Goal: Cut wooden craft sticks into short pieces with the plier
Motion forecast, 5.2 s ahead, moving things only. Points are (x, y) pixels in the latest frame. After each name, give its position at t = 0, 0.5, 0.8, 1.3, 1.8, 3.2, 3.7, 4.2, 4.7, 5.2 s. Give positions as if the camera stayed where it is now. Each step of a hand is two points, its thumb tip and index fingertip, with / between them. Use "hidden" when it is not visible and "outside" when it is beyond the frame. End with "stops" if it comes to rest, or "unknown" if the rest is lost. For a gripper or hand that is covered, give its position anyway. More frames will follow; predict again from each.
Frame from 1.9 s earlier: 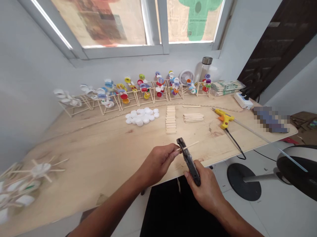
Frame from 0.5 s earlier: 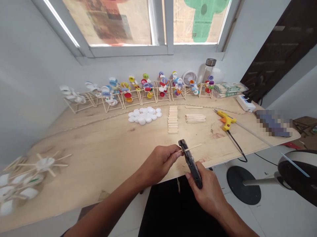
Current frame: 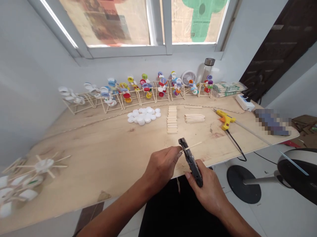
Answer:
left hand: (180, 155)/(183, 154) (181, 153)/(181, 160) (180, 153)/(182, 152) (182, 153)/(184, 161) (181, 155)/(183, 153) (182, 155)/(186, 157) (180, 154)/(183, 151) (181, 153)/(184, 157) (180, 154)/(182, 151) (182, 154)/(185, 159)

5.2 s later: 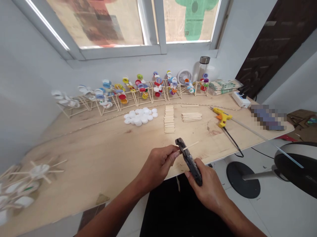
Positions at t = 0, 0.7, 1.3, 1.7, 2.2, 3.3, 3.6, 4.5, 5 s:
black cutting pliers: (189, 161) (188, 160) (187, 162) (188, 159) (188, 162) (206, 148) stops
thin wooden craft stick: (187, 147) (187, 146) (185, 147) (186, 145) (186, 147) (190, 153) (188, 152) (172, 134) (173, 135)
left hand: (178, 153)/(181, 158) (177, 154)/(181, 154) (177, 153)/(175, 162) (176, 153)/(179, 151) (177, 153)/(179, 160) (189, 153)/(189, 156) (186, 153)/(187, 155) (171, 137)/(172, 139) (172, 138)/(172, 139)
right hand: (189, 173)/(192, 175) (188, 171)/(189, 171) (186, 171)/(191, 174) (186, 170)/(190, 172) (187, 173)/(191, 174) (198, 160)/(198, 158) stops

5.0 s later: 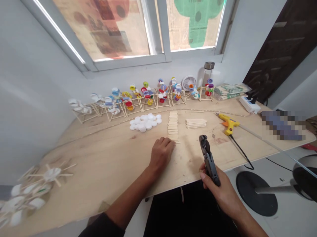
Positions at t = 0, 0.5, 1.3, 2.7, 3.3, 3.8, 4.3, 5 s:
black cutting pliers: (210, 161) (210, 160) (209, 161) (216, 156) (216, 155) (215, 155) (217, 154) (217, 154)
left hand: (175, 146)/(175, 147) (174, 142)/(174, 144) (174, 130)/(175, 131) (166, 128)/(166, 129) (166, 125)/(166, 126) (166, 121)/(167, 123) (185, 126)/(185, 127) (192, 127)/(193, 127)
right hand: (201, 173)/(200, 171) (202, 172)/(201, 170) (201, 171)/(200, 170) (208, 166)/(205, 165) (207, 165)/(205, 164) (207, 165)/(205, 164) (209, 163)/(206, 163) (210, 163)/(207, 163)

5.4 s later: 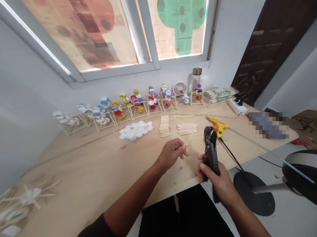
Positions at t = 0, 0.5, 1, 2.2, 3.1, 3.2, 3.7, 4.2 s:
black cutting pliers: (212, 154) (205, 151) (200, 157) (200, 160) (190, 184) (189, 184) (183, 185) (182, 185)
thin wooden craft stick: (186, 145) (187, 173) (182, 178) (180, 178) (163, 169) (166, 168) (168, 175) (171, 177)
left hand: (186, 146)/(184, 149) (188, 179)/(185, 182) (179, 180)/(184, 185) (179, 183)/(184, 189) (159, 172)/(163, 181) (159, 174)/(162, 184) (162, 180)/(163, 190) (161, 182)/(164, 191)
right hand: (200, 163)/(199, 159) (191, 163)/(193, 158) (185, 170)/(188, 164) (184, 172)/(189, 167) (183, 202)/(183, 195) (183, 203)/(183, 194) (182, 199)/(182, 188) (183, 199)/(182, 186)

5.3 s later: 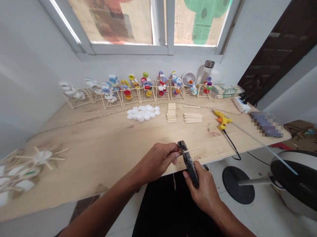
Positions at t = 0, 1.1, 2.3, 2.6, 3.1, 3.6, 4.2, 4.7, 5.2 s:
black cutting pliers: (189, 164) (187, 162) (187, 160) (187, 159) (186, 157) (184, 158) stops
thin wooden craft stick: (187, 151) (184, 149) (186, 146) (185, 144) (184, 142) (183, 144) (180, 144) (179, 146) (177, 146)
left hand: (177, 154)/(176, 164) (176, 152)/(179, 159) (176, 152)/(179, 152) (176, 151)/(178, 150) (175, 149)/(177, 148) (173, 149)/(176, 147) (171, 150)/(173, 149) (173, 152)/(174, 151) (165, 144)/(168, 147)
right hand: (186, 173)/(190, 175) (184, 172)/(186, 174) (183, 170)/(185, 173) (183, 168)/(184, 171) (182, 167)/(184, 170) (180, 171)/(181, 171) (179, 172)/(179, 172) stops

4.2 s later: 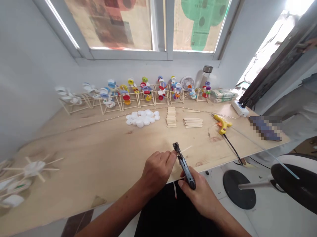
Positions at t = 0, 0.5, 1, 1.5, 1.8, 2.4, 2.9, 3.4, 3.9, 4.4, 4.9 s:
black cutting pliers: (184, 166) (184, 167) (185, 166) (184, 168) (184, 168) (182, 170) (182, 169) (178, 170) (179, 173) (182, 177) (181, 177)
thin wooden craft stick: (182, 151) (181, 153) (179, 153) (180, 154) (181, 154) (179, 154) (179, 153) (176, 156) (177, 157) (174, 167) (173, 165)
left hand: (174, 158)/(175, 157) (175, 160)/(176, 158) (167, 152)/(170, 154) (176, 159)/(173, 166) (172, 162)/(174, 160) (169, 163)/(171, 161) (170, 161)/(172, 161) (168, 162)/(170, 161) (170, 166)/(173, 168) (171, 168)/(171, 175) (170, 170)/(171, 178)
right hand: (181, 181)/(182, 181) (182, 183)/(182, 181) (180, 181)/(180, 181) (181, 185)/(180, 181) (180, 184)/(180, 182) (177, 189)/(177, 186) (177, 188)/(177, 185) (173, 190)/(173, 189) (179, 191)/(180, 188) (183, 190)/(181, 178) (180, 195)/(179, 184)

